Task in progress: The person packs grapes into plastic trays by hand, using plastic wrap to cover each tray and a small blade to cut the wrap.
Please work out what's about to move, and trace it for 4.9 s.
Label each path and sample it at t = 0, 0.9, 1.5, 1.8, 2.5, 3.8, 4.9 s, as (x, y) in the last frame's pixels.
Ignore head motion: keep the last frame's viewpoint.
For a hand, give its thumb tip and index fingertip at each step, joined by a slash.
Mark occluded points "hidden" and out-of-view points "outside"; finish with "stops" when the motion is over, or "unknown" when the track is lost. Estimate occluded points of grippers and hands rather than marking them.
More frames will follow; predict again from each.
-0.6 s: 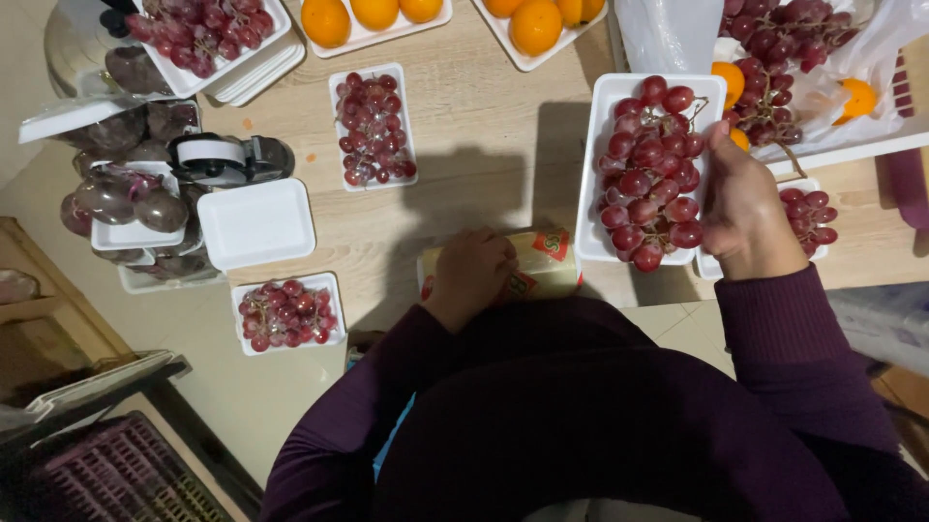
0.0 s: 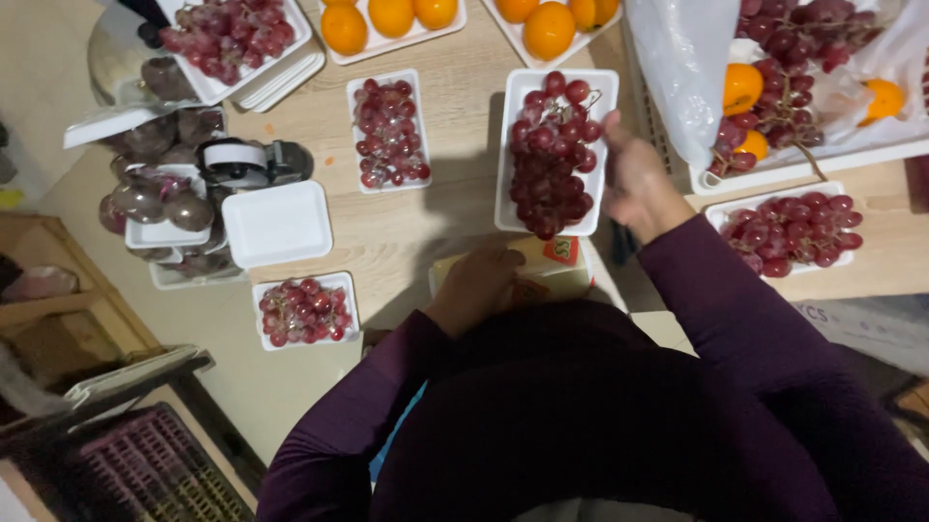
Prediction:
white foam tray of red grapes: (555, 152) (525, 171) (512, 136) (524, 208) (514, 207) (523, 210) (526, 213)
plastic wrap roll with yellow and red label: (511, 273) (525, 273) (525, 285) stops
clear plastic wrap sheet: hidden hidden (570, 225) (531, 206) (513, 197) stops
left hand: (517, 282)/(517, 263) (563, 273)/(569, 241) (564, 182)/(575, 170) (569, 101)/(574, 96) (513, 97)/(512, 107) (516, 100)/(523, 108) (522, 101)/(529, 112)
right hand: (611, 105)/(574, 130) (570, 137)/(546, 157) (565, 152)/(543, 167) (558, 151)/(534, 168) (558, 154)/(525, 171) (555, 110)/(560, 114) (516, 127)/(529, 139)

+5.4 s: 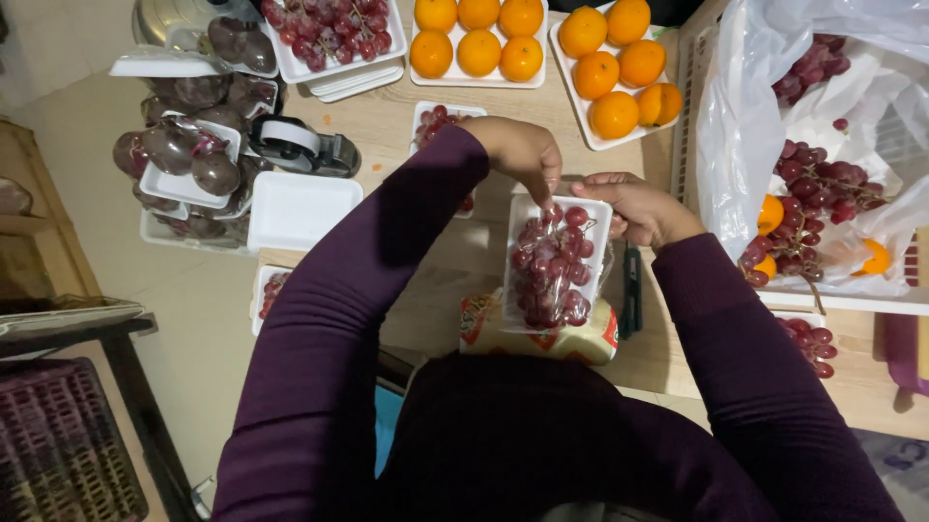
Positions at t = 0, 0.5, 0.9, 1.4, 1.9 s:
left hand: (550, 207)/(549, 194) (537, 180)/(541, 174) (531, 161)/(537, 165) (545, 174)/(535, 183) (543, 160)/(532, 169)

